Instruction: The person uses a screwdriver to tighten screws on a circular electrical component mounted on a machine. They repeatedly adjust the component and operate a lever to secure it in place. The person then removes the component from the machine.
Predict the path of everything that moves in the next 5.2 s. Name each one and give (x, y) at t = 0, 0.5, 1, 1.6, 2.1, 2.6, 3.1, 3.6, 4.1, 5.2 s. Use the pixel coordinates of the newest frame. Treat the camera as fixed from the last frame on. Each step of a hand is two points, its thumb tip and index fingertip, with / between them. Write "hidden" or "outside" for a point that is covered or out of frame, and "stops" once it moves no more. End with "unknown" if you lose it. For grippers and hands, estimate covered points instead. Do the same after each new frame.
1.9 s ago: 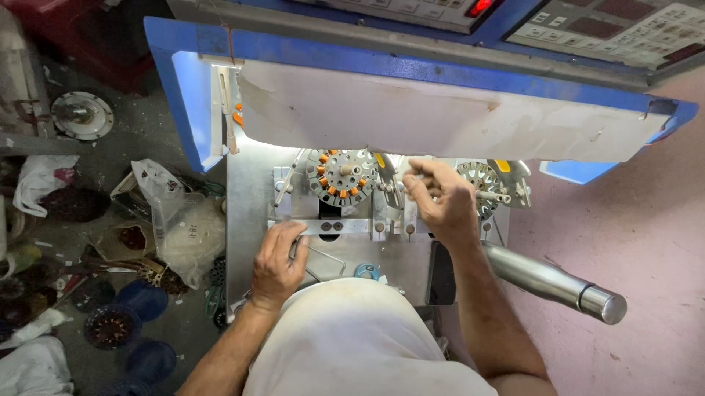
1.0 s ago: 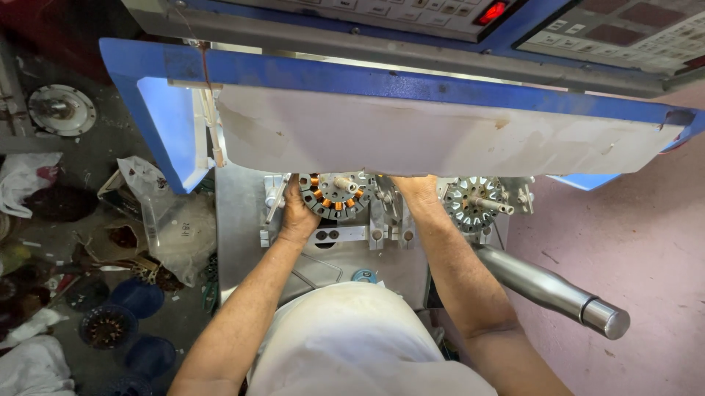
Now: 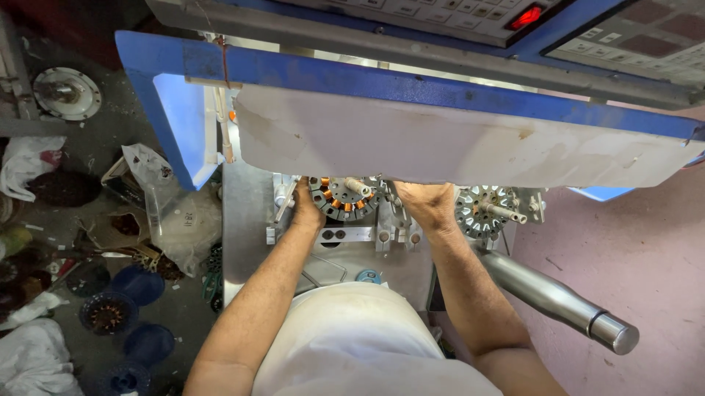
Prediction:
left hand: (302, 174)/(317, 172) (298, 174)/(310, 171) (301, 172)/(307, 169) (301, 169)/(321, 166) (304, 171)/(325, 167) (333, 185)/(329, 166) (336, 189)/(330, 170) (334, 211)/(321, 179) (272, 312)/(247, 307) (246, 233)/(236, 227)
right hand: (390, 166)/(396, 161) (387, 168)/(392, 163) (367, 170)/(369, 168) (356, 171)/(368, 174) (348, 182)/(356, 169) (358, 186)/(350, 176) (363, 175)/(358, 165) (389, 191)/(396, 174) (397, 217)/(406, 201) (408, 210)/(420, 190)

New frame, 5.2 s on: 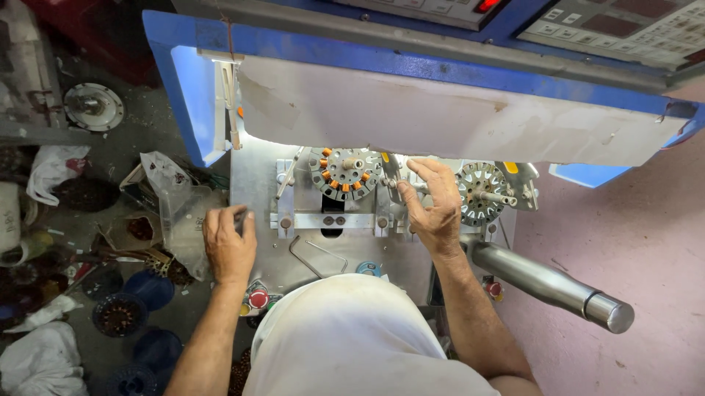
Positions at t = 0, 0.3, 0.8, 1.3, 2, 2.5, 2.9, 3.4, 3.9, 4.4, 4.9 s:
left hand: (251, 215)/(241, 210) (251, 204)/(241, 201) (249, 203)/(233, 193) stops
right hand: (401, 185)/(412, 164) (414, 172)/(422, 184) (398, 169)/(414, 187) (395, 168)/(412, 187) (406, 166)/(412, 174) stops

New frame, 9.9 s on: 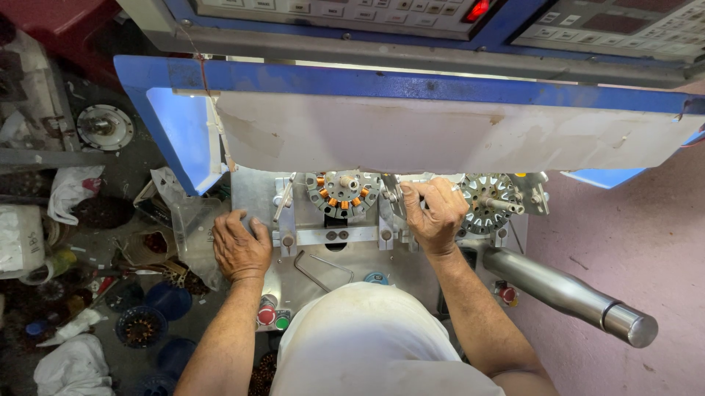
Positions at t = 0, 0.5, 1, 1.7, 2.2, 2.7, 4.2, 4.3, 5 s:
left hand: (255, 221)/(239, 212) (255, 222)/(238, 213) (255, 222)/(239, 213) (257, 221)/(240, 212) (259, 220)/(243, 211) (280, 261)/(254, 238) (287, 264)/(259, 241) stops

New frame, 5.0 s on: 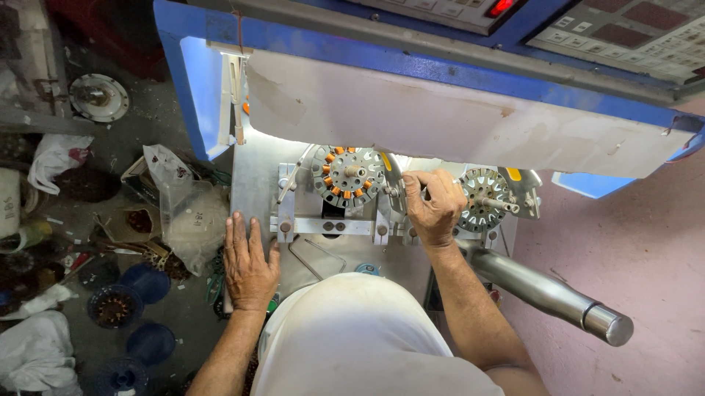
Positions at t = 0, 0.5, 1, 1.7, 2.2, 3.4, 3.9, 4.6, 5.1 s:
round stator with copper coils: (348, 175) (348, 175) (348, 175) (348, 175) (348, 175) (337, 195) (336, 196) (335, 202) (346, 205)
left hand: (277, 244)/(253, 219) (275, 242)/(253, 219) (275, 243)/(253, 219) (275, 242)/(252, 219) (313, 236)/(307, 227) (306, 187)/(318, 166) (308, 187)/(319, 167) (310, 190)/(320, 171) (276, 286)/(250, 277)
right hand: (405, 173)/(411, 177) (407, 174)/(412, 178) (407, 174)/(412, 179) (405, 174)/(410, 177) (354, 157)/(358, 147) (338, 153)/(345, 148) (344, 153)/(351, 151) (340, 157)/(343, 151) (398, 182)/(396, 174)

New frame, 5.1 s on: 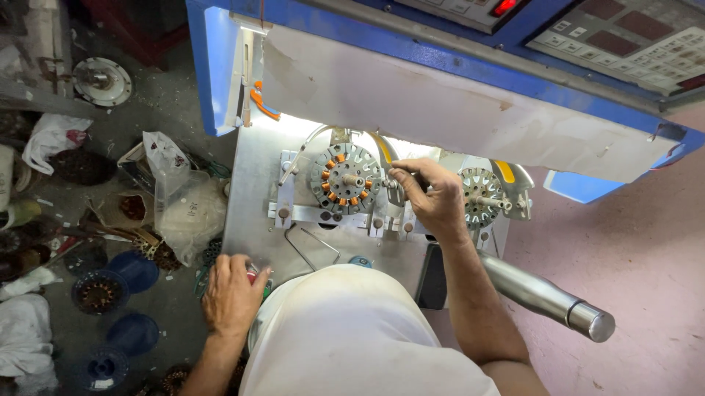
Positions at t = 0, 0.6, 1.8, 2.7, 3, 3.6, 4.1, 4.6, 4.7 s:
left hand: (271, 272)/(246, 261) (265, 292)/(248, 266) (260, 262)/(247, 261) (268, 235)/(255, 233) (270, 229)/(256, 229) (269, 216)/(259, 215) (267, 202)/(256, 207) stops
right hand: (396, 170)/(395, 163) (399, 182)/(400, 172) (405, 180)/(407, 172) (401, 191)/(400, 184) (381, 207)/(381, 198) (360, 247)/(368, 238) (354, 233)/(364, 233) (358, 223)/(364, 224) (357, 223)/(364, 224)

